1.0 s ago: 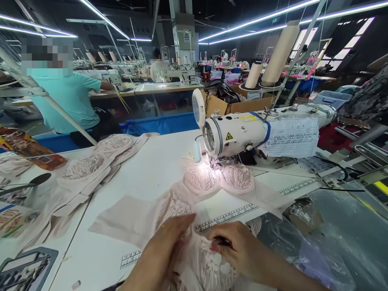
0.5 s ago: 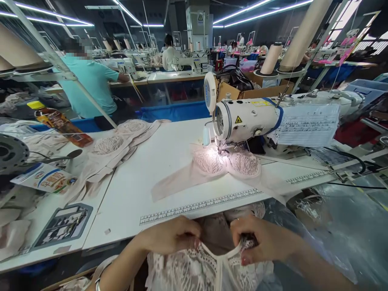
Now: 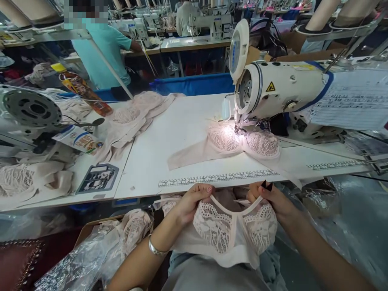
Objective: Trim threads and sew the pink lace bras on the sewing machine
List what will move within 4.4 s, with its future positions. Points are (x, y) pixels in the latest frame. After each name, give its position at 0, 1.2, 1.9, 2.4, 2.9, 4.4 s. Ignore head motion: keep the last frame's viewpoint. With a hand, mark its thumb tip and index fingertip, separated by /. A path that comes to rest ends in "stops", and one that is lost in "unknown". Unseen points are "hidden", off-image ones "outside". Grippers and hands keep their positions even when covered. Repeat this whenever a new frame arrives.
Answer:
pink lace bra: (233, 230) (229, 241) (245, 231) (237, 227) (229, 219) (229, 216)
black thread snips: (267, 186) (261, 221) (270, 223) (275, 223) (279, 215) (288, 197)
left hand: (214, 189)/(200, 201) (234, 187)/(222, 198) (247, 217)/(247, 210) (239, 207)/(229, 207) (222, 199)/(216, 198) (217, 194)/(212, 195)
right hand: (259, 187)/(267, 201) (255, 237)/(255, 237) (250, 215)/(243, 217) (262, 216)/(263, 227) (268, 201)/(258, 204) (269, 192)/(272, 200)

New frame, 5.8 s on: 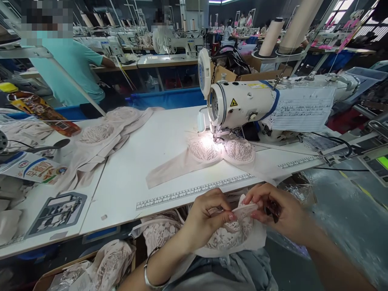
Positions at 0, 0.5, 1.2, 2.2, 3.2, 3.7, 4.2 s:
pink lace bra: (232, 234) (232, 234) (231, 233) (233, 232) (227, 233) (238, 232) (211, 238)
black thread snips: (272, 211) (264, 205) (260, 200) (281, 197) (271, 209) hidden hidden
left hand: (242, 214)/(233, 222) (242, 215)/(233, 221) (238, 206)/(226, 214) (248, 201)/(244, 209) (244, 198)/(243, 205) (244, 216)/(253, 185) (156, 256)/(145, 268)
right hand: (250, 210)/(253, 206) (246, 203)/(249, 208) (246, 200)/(248, 202) (263, 191)/(260, 207) (254, 206)/(249, 210) outside/(314, 277) (242, 220)/(252, 230)

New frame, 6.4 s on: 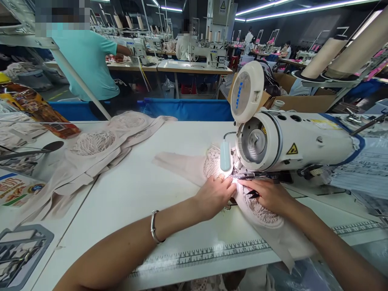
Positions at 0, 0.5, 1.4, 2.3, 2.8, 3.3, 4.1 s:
pink lace bra: (236, 188) (236, 186) (238, 186) (236, 191) (231, 195) (233, 205) (222, 196)
black thread snips: (253, 194) (251, 194) (250, 180) (250, 193) (248, 194) (252, 195) (250, 197)
left hand: (222, 192)/(229, 191) (213, 186)/(227, 186) (231, 191)/(227, 191) (226, 192)/(234, 183) (221, 179)/(228, 181) (237, 199)/(234, 202) (228, 186)/(229, 193)
right hand: (260, 192)/(238, 181) (259, 193)/(238, 182) (245, 182)/(248, 184) (258, 189)/(238, 181) (251, 189)/(237, 182) (254, 190)/(241, 190) (256, 189)/(238, 188)

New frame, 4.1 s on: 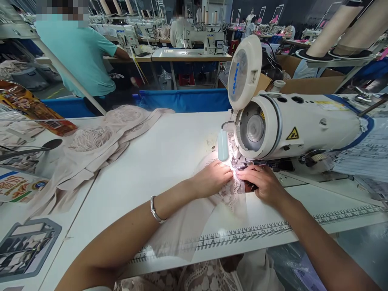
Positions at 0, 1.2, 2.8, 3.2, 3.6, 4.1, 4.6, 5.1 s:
pink lace bra: (221, 186) (216, 172) (208, 160) (202, 153) (205, 149) stops
pink lace bra: (106, 135) (106, 135) (106, 135) (106, 135) (106, 135) (91, 143) (48, 165) (234, 233)
black thread snips: (250, 186) (250, 187) hidden hidden hidden (266, 212) (302, 235) (247, 244)
left hand: (228, 176)/(228, 183) (230, 177)/(230, 179) (224, 175)/(232, 176) (221, 168)/(229, 171) (196, 148)/(195, 136) (105, 151)/(103, 149) (87, 165)/(95, 168) (185, 195)/(181, 198)
right hand: (255, 178)/(238, 178) (257, 180)/(239, 180) (256, 180)/(241, 181) (259, 182)/(241, 179) (263, 185)/(245, 184) (272, 210)/(248, 205) (271, 214)/(256, 225) (234, 240)/(226, 255)

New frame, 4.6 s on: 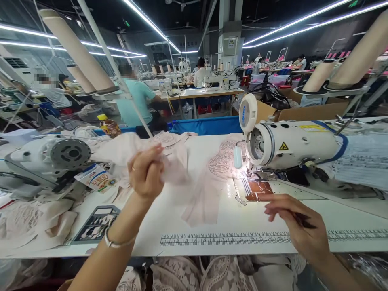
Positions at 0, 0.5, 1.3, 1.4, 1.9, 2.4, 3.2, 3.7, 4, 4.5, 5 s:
pink lace bra: (149, 160) (249, 221) (243, 225) (243, 225) (241, 225) (230, 227) (234, 223) (261, 210) (257, 206) (257, 211) (256, 211)
black thread snips: (301, 220) (260, 234) (256, 221) (253, 222) (259, 216) (253, 221) (246, 228) (262, 187) (261, 187) (260, 192) (256, 194)
left hand: (159, 163)/(160, 167) (210, 194)/(206, 198) (243, 224)/(231, 239) (243, 226)/(229, 239) (227, 209)/(235, 220) (221, 197)/(219, 212) (188, 174)/(180, 162) (257, 210)/(264, 202) (251, 199)/(249, 190) (257, 206)/(251, 194) (254, 205)/(252, 190)
right hand: (277, 207)/(265, 213) (249, 228)/(244, 242) (243, 214)/(256, 231) (240, 219)/(257, 232) (241, 214)/(252, 225) (219, 234)/(230, 244) (243, 226)/(242, 233) (263, 188)/(263, 191) (254, 186)/(258, 192) (259, 190)/(258, 191) (256, 190)/(251, 190)

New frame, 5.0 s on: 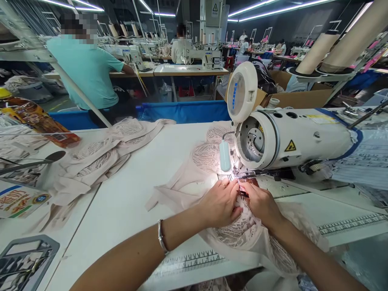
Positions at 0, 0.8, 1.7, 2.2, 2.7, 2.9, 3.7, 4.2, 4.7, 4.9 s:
pink lace bra: (244, 217) (245, 216) (245, 216) (245, 217) (244, 217) (243, 216) (244, 217) (246, 216) (241, 208) (243, 210)
black thread snips: (243, 193) (246, 187) (247, 186) (240, 195) (241, 194) (240, 194) (241, 194) (245, 192) (240, 186) (256, 199)
left hand: (241, 208)/(239, 190) (242, 207)/(235, 190) (243, 207)/(237, 188) (241, 207)/(234, 197) (241, 208)/(236, 193) (240, 206)/(237, 189) (241, 205)/(237, 183) (237, 207)/(240, 197) (235, 200)/(230, 198) (240, 206)/(233, 201)
right hand: (243, 190)/(238, 189) (243, 187)/(246, 187) (241, 184)/(246, 189) (248, 190)/(237, 183) (244, 190)/(236, 185) (246, 191)/(236, 183) (249, 191)/(236, 180) (249, 190)/(237, 183) (248, 186)/(238, 185) (256, 198)/(250, 198)

